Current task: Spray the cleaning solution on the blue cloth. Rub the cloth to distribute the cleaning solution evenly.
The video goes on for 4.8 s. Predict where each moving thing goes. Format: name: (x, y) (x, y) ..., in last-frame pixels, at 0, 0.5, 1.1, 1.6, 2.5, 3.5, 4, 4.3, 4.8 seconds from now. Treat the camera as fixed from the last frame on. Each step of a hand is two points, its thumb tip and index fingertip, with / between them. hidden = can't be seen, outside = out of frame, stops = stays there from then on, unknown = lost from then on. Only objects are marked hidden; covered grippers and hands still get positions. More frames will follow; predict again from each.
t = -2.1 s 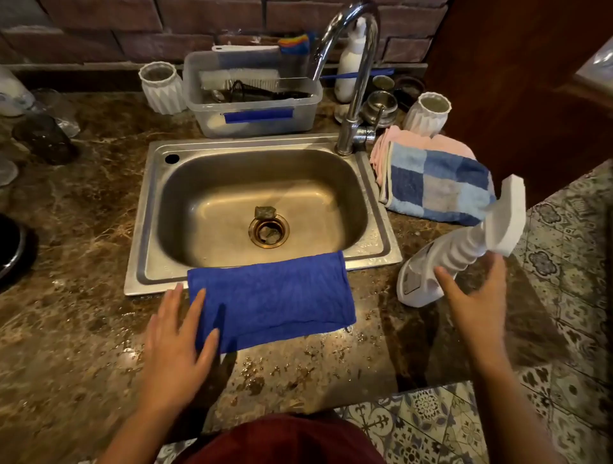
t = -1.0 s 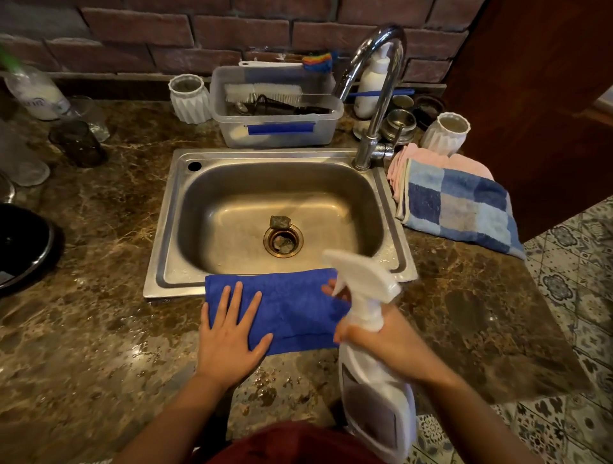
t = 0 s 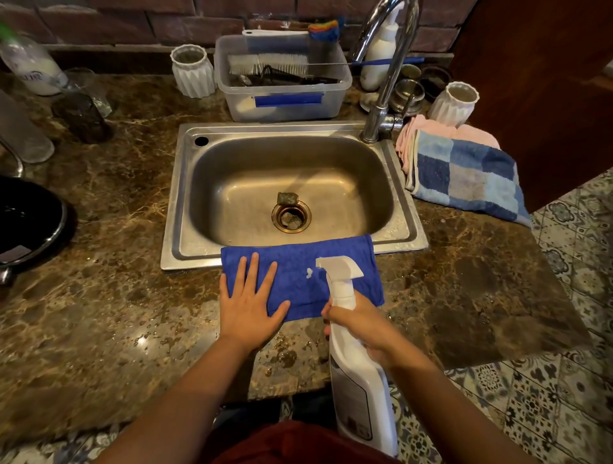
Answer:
white spray bottle: (356, 364) (359, 363) (429, 292) (478, 227) (492, 225) stops
blue cloth: (301, 279) (301, 279) (301, 279) (301, 279) (302, 281) (303, 198) (313, 190) (305, 173) (328, 170)
left hand: (286, 298)/(270, 260) (287, 298)/(271, 260) (288, 297)/(271, 260) (289, 297)/(271, 261) (257, 280)/(231, 251) (298, 188)/(314, 179) (281, 172)/(299, 162) (308, 153)/(322, 146) (306, 152)/(315, 138)
right hand: (322, 315)/(321, 307) (325, 317)/(326, 305) (406, 249)/(410, 220) (479, 194)/(492, 191) (366, 266)/(382, 239) (302, 173)/(287, 176) (327, 153)/(319, 131) (306, 143)/(289, 149) (348, 115)/(332, 104)

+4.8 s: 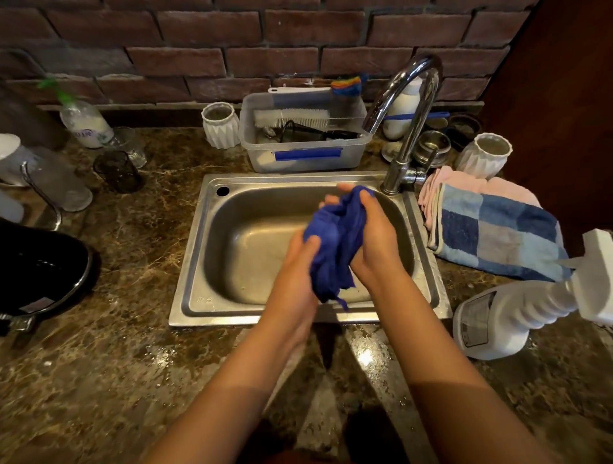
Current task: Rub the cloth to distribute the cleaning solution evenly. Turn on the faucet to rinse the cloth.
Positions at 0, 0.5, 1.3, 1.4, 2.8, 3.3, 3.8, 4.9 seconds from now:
blue cloth: (335, 245) (311, 243) (316, 253) (315, 247) (349, 214) (343, 209) (343, 207) (326, 215)
chrome faucet lever handle: (429, 163) (429, 163) (429, 163) (429, 163) (429, 163) (433, 159) (434, 160) (429, 147)
left hand: (310, 231)/(321, 216) (308, 215)/(328, 205) (269, 229)/(278, 217) (319, 250)/(310, 223) (334, 209)/(335, 190) (331, 199)/(331, 186) (331, 199)/(331, 184) (327, 199)/(322, 189)
right hand: (357, 193)/(339, 182) (314, 197)/(302, 211) (365, 216)/(349, 223) (338, 214)/(320, 222) (387, 186)/(384, 185) (435, 154)/(437, 149) (441, 157)/(440, 157) (334, 198)/(329, 195)

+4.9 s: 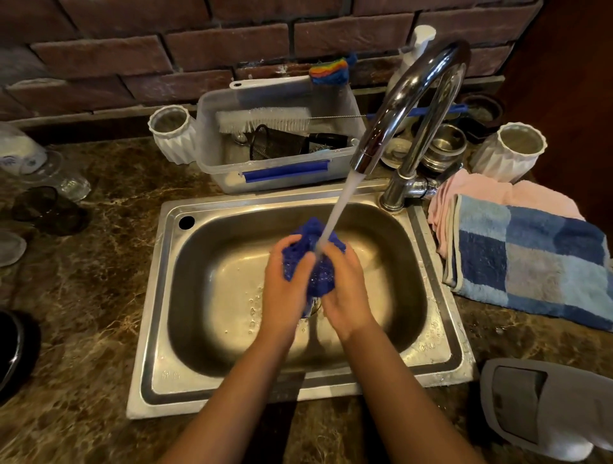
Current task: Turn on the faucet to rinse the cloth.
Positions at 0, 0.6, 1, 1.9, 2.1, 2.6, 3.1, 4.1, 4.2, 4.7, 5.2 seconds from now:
blue cloth: (312, 263) (311, 262) (311, 270) (320, 267) (321, 269) (314, 251) (338, 259) (306, 254) (306, 253) (317, 253) (315, 236)
left hand: (310, 252)/(303, 236) (306, 234)/(301, 216) (319, 236)/(327, 237) (291, 238)/(307, 234) (310, 247)/(305, 218) (324, 236)/(327, 241) (340, 246)/(330, 209) (325, 240)/(325, 251) (321, 236)/(325, 251) (304, 230)/(314, 210) (329, 215)/(337, 224)
right hand: (320, 243)/(314, 237) (313, 233)/(305, 230) (320, 241)/(316, 228) (344, 232)/(324, 234) (336, 235)/(321, 232) (324, 231)/(314, 235) (343, 233)/(325, 223) (311, 234)/(306, 244) (315, 236)/(310, 244) (331, 242)/(332, 219) (332, 211)/(325, 224)

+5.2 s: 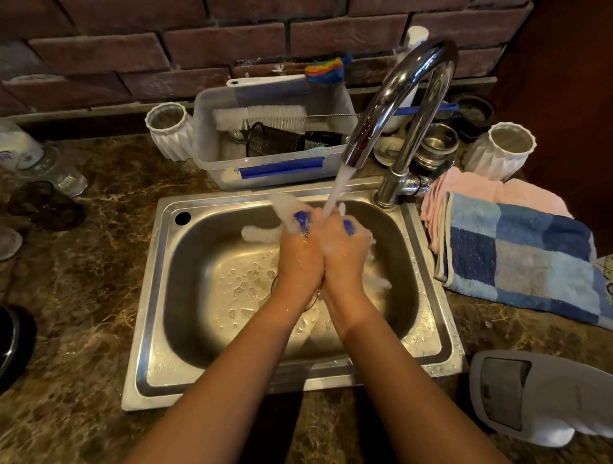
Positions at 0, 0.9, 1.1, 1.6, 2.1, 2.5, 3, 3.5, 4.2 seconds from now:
blue cloth: (308, 230) (299, 255) (300, 256) (306, 246) (307, 251) (310, 235) (316, 247) (319, 239) (327, 254)
left hand: (322, 209)/(330, 218) (267, 224)/(285, 223) (252, 219)/(275, 219) (321, 237)/(317, 215) (288, 224)/(294, 213) (328, 221)/(329, 226) (300, 218)/(310, 210) (327, 216)/(339, 218) (309, 221)/(309, 204)
right hand: (325, 205)/(318, 218) (307, 260)/(314, 243) (337, 244)/(331, 239) (313, 219)/(303, 213) (329, 233)/(314, 225) (328, 224)/(318, 222) (329, 219)/(331, 200) (323, 226)/(315, 221) (345, 222)/(334, 203)

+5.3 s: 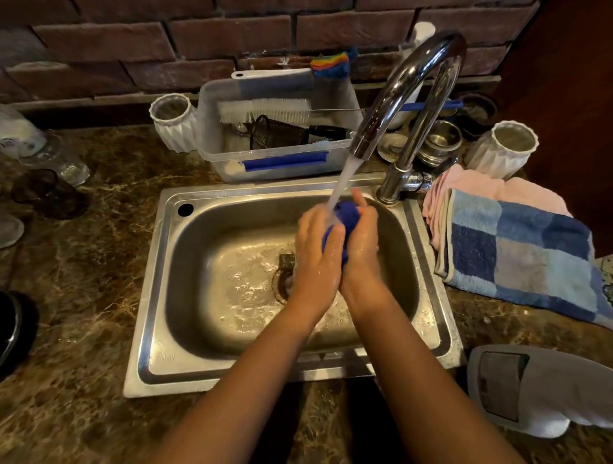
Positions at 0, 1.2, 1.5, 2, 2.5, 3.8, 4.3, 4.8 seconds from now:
blue cloth: (342, 228) (332, 251) (324, 221) (329, 246) (339, 222) (311, 217) (329, 224) (318, 205)
left hand: (339, 216)/(340, 203) (313, 214)/(315, 206) (341, 208)/(337, 195) (311, 201)/(321, 216) (332, 201)/(330, 201) (332, 198)/(319, 191) (319, 201)/(319, 183) (309, 195)/(320, 195)
right hand: (351, 204)/(331, 202) (332, 218)/(318, 220) (321, 214)/(304, 216) (330, 225)/(325, 220) (324, 214)/(311, 209) (323, 216)/(311, 227) (332, 212)/(348, 187) (314, 199)/(312, 193)

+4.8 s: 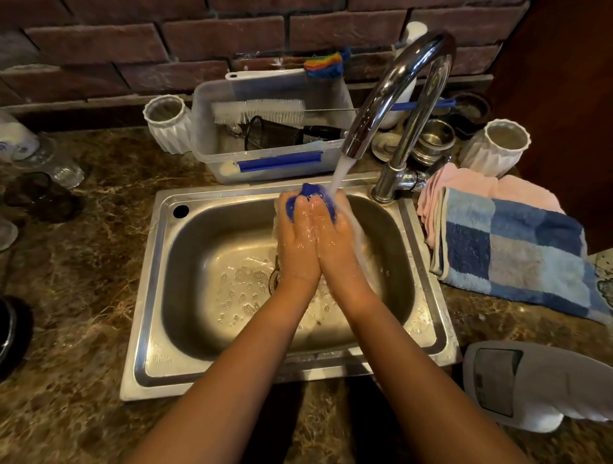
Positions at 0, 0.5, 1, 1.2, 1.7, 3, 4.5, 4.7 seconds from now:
blue cloth: (312, 205) (322, 235) (324, 208) (325, 209) (316, 216) (329, 240) (308, 226) (310, 251)
left hand: (303, 194)/(314, 194) (293, 200)/(312, 191) (322, 188)/(329, 192) (310, 185)/(319, 193) (328, 198)/(327, 188) (326, 218)/(335, 211) (325, 210)/(328, 208) (292, 207)/(305, 218)
right hand: (308, 198)/(306, 193) (341, 226)/(346, 203) (325, 195)/(314, 197) (326, 194)/(313, 199) (329, 194)/(310, 200) (326, 212)/(310, 213) (312, 212)/(303, 215) (316, 227)/(302, 229)

